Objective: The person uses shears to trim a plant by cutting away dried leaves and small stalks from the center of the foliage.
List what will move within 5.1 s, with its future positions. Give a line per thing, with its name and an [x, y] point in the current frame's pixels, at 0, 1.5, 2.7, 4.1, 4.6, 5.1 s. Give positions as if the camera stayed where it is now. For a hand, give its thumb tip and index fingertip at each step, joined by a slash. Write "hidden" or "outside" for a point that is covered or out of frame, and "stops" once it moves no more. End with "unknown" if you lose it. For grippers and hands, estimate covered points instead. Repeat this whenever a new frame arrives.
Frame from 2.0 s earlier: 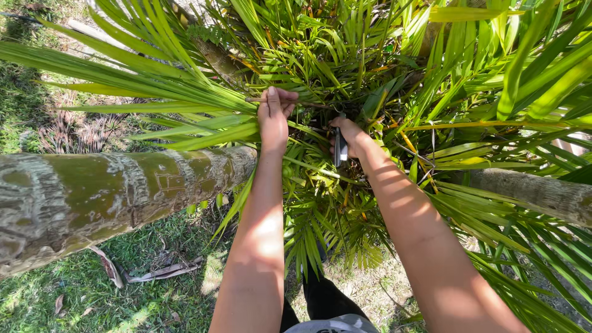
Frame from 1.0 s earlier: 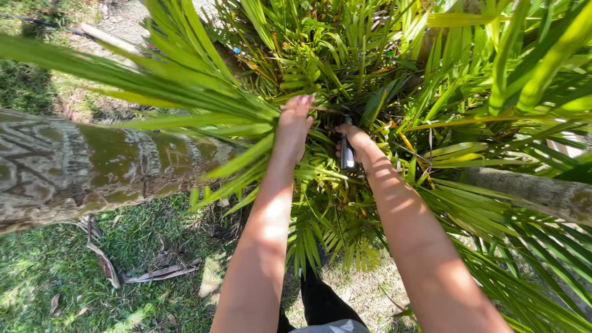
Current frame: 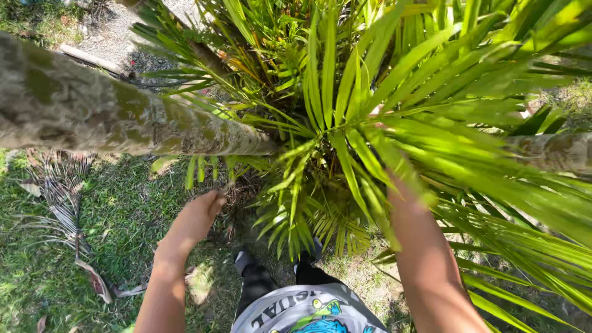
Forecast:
pruning shears: hidden [212, 215] [155, 143] [198, 108] [225, 36] [238, 60]
left hand: [223, 199]/[220, 197] [91, 184]/[100, 178] [174, 52]/[183, 52] [208, 49]/[211, 56] [211, 43]/[217, 47] outside
right hand: [385, 113]/[375, 112] [205, 206]/[209, 215] [145, 135]/[164, 137] [186, 100]/[207, 104] [213, 33]/[233, 44] [226, 57]/[243, 67]

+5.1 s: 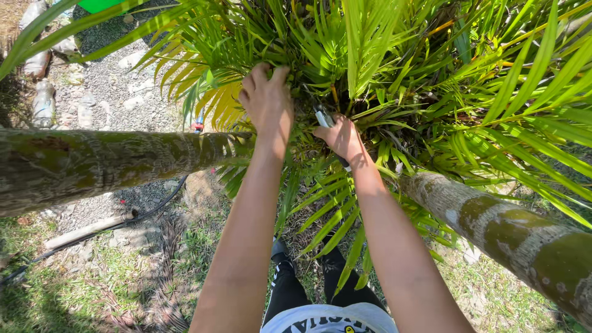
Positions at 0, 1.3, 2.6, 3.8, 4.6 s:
pruning shears: [327, 124] [340, 141] [329, 178] [338, 167] [313, 150]
left hand: [284, 87]/[286, 73] [314, 135]/[313, 134] [304, 176]/[305, 170] [189, 220]/[187, 216] [291, 94]/[285, 91]
right hand: [319, 131]/[331, 126] [331, 146]/[338, 153] [321, 177]/[328, 186] [325, 177]/[328, 177] [303, 137]/[304, 154]

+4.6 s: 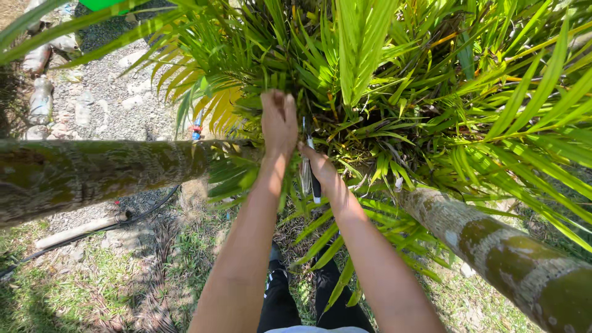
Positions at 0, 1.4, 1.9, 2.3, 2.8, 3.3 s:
pruning shears: [310, 159] [314, 173] [318, 178] [316, 179] [322, 200] [278, 237]
dried brown stalk: hidden [284, 165] [290, 165] [290, 164] [216, 191] [139, 224]
left hand: [288, 102]/[282, 99] [286, 167]/[286, 165] [293, 170]/[294, 167] [292, 169]/[294, 171] [216, 206]/[220, 202] [146, 233]/[145, 225]
right hand: [300, 146]/[300, 163] [307, 175]/[313, 178] [302, 161]/[310, 162] [303, 155]/[312, 173] [315, 182]/[315, 199] [272, 220]/[274, 234]

